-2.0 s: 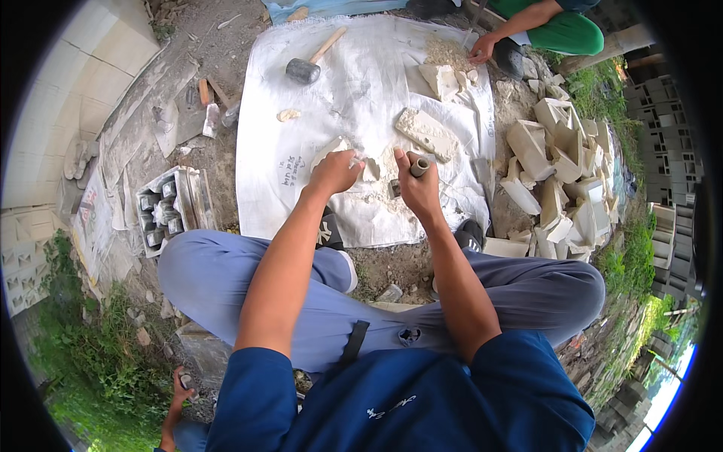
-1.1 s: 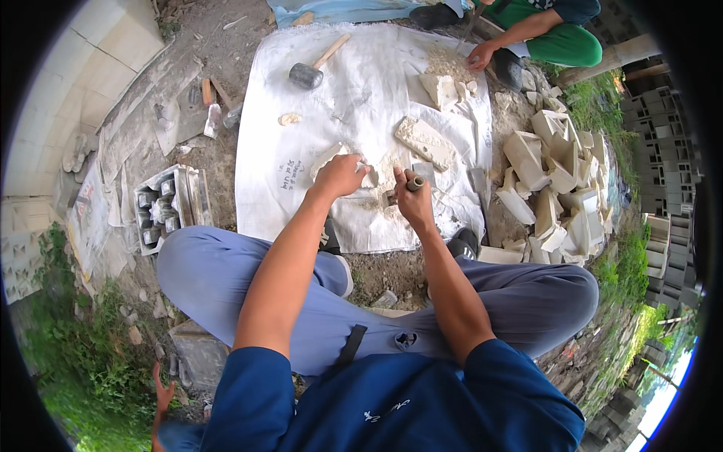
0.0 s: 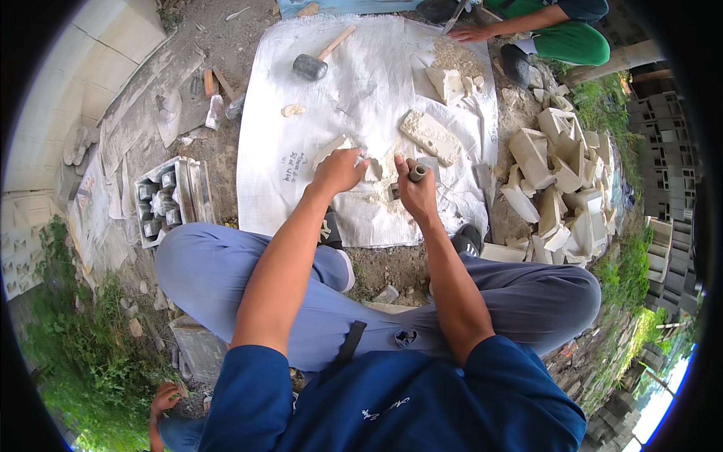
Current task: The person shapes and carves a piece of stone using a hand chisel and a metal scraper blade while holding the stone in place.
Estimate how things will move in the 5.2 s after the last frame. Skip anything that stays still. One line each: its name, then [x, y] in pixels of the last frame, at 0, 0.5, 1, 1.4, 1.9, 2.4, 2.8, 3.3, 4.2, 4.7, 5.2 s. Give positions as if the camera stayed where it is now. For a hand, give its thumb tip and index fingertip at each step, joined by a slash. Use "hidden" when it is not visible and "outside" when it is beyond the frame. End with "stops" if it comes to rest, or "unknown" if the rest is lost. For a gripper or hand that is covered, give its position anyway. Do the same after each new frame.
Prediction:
left hand: [367, 164]/[359, 158] [371, 160]/[363, 158] [376, 157]/[368, 154] [378, 157]/[372, 154] [379, 159]/[369, 155] [371, 157]/[366, 153] [381, 154]/[374, 150] [378, 156]/[369, 152] [364, 158]/[354, 153] [366, 157]/[357, 151] [369, 156]/[362, 150]
right hand: [398, 158]/[406, 182] [405, 158]/[410, 181] [404, 158]/[408, 183] [410, 164]/[413, 186] [391, 172]/[402, 194] [399, 165]/[405, 187] [404, 166]/[410, 187] [397, 168]/[406, 188] [403, 149]/[408, 176] stops

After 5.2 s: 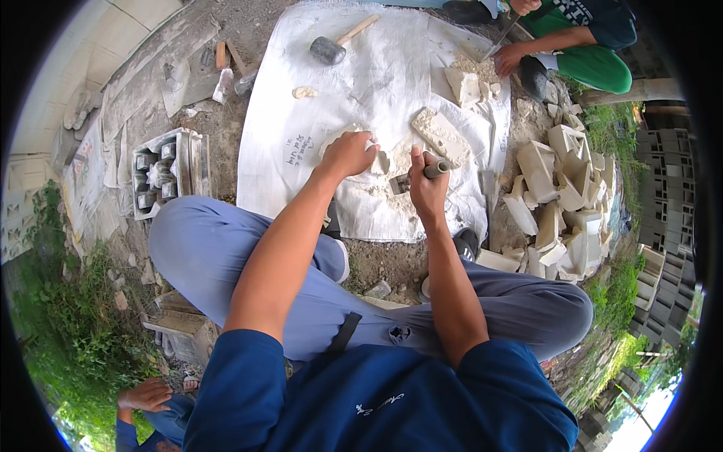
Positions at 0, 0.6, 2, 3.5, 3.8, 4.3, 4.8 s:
hammer with metal pipe handle: [417, 177] [417, 177] [419, 177] [389, 182] [395, 179] stops
left hand: [378, 148]/[371, 142] [380, 145]/[374, 140] [375, 146]/[367, 141] [402, 162]/[387, 182] [404, 157]/[386, 181] [403, 146]/[387, 171] [402, 153]/[385, 177]
right hand: [415, 149]/[417, 176] [412, 152]/[416, 177] [412, 154]/[415, 180] [497, 147]/[489, 146] [502, 149]/[494, 149] [498, 150]/[491, 150] [490, 148]/[484, 148]

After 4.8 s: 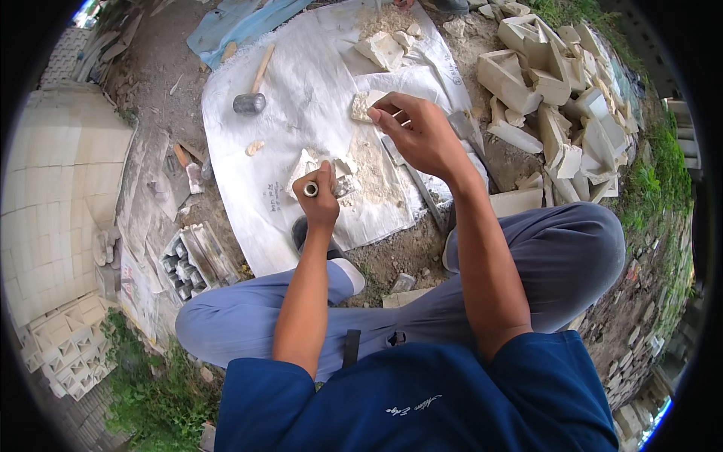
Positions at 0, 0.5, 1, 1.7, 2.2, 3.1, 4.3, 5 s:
hammer with metal pipe handle: [325, 189] [321, 192] [330, 187] [331, 196] [332, 192] [332, 182] [348, 184] [337, 185]
left hand: [322, 164]/[323, 194] [315, 166]/[318, 195] [328, 164]/[331, 188] [330, 173]/[334, 193] [337, 170]/[338, 190] [334, 158]/[336, 181] [340, 163]/[345, 187] [328, 158]/[336, 188]
right hand: [371, 113]/[376, 113] [365, 119]/[368, 117] [375, 118]/[379, 117] [362, 122]/[366, 120] [371, 122]/[374, 119] [378, 125]/[381, 121] [380, 125]/[384, 125] [385, 126]/[389, 124]

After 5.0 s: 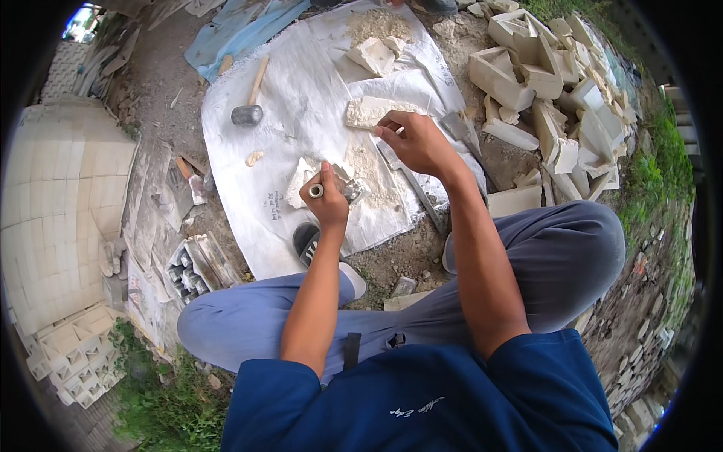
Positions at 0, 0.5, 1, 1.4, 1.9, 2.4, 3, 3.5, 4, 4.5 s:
hammer with metal pipe handle: [333, 191] [332, 191] [333, 186] [334, 185] [339, 186] [350, 180] [350, 187] [361, 178] [350, 165] [350, 171]
small cream stone chunk: [340, 173] [340, 173] [340, 173] [340, 173] [340, 173] [340, 173] [340, 173] [340, 173] [336, 164] [333, 157]
left hand: [323, 164]/[333, 193] [322, 163]/[331, 190] [316, 160]/[329, 187] [316, 161]/[328, 185] [319, 160]/[330, 186] [353, 158]/[351, 177] [259, 190]/[244, 166] [272, 194]/[265, 175] [277, 137]/[272, 120] [255, 160]/[251, 141]
right hand: [377, 131]/[381, 128] [377, 130]/[382, 128] [381, 130]/[386, 129] [382, 132]/[385, 131] [377, 133]/[382, 131] [378, 138]/[382, 136] [325, 180]/[340, 177] [363, 148]/[374, 172] [355, 133]/[363, 157] [362, 135]/[371, 162]

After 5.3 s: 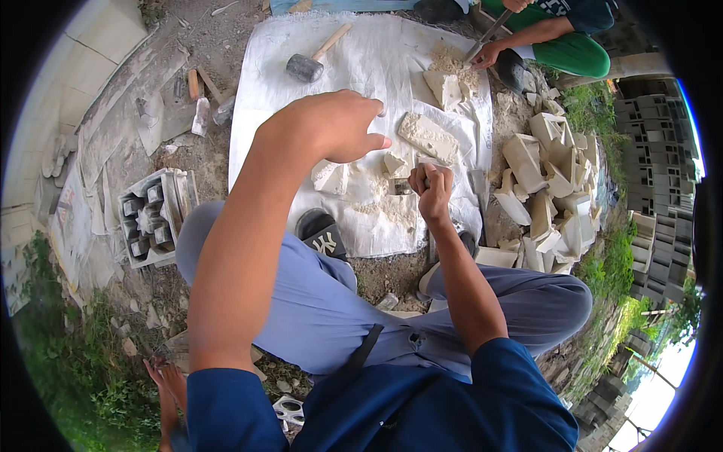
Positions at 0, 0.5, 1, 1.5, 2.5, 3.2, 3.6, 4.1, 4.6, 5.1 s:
hammer with metal pipe handle: [412, 185] [414, 189] [417, 194] [415, 198] [411, 201] [414, 199] [410, 200] [413, 196] [412, 198] [406, 204]
left hand: [381, 140]/[368, 112] [369, 154]/[358, 124] [367, 160]/[355, 131] [369, 159]/[357, 128] [376, 154]/[363, 126] [376, 146]/[361, 121] [376, 151]/[360, 121] stops
right hand: [428, 164]/[424, 189] [426, 172]/[425, 195] [435, 175]/[430, 199] [436, 171]/[427, 201] [409, 175]/[409, 200] [419, 172]/[415, 199] [410, 172]/[408, 200] [416, 167]/[413, 196] [415, 169]/[413, 199] [409, 177]/[407, 205]

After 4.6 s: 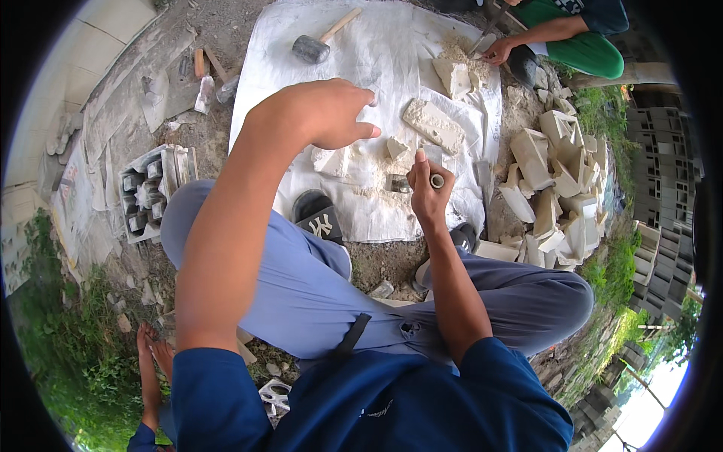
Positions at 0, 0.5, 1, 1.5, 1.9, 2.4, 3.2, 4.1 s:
hammer with metal pipe handle: [413, 183] [407, 189] [406, 186] [401, 187] [401, 189] [406, 185] [415, 179] [424, 135]
left hand: [375, 128]/[362, 101] [374, 131]/[361, 104] [362, 133]/[353, 103] [367, 129]/[359, 100] [372, 127]/[361, 97] [369, 126]/[359, 99] [373, 121]/[363, 92] [382, 116]/[370, 91]
right hand: [419, 154]/[415, 184] [412, 162]/[409, 191] [405, 160]/[405, 187] [399, 161]/[400, 187] [401, 166]/[401, 192] [409, 160]/[407, 186] [418, 154]/[416, 181] [446, 106]/[433, 133]

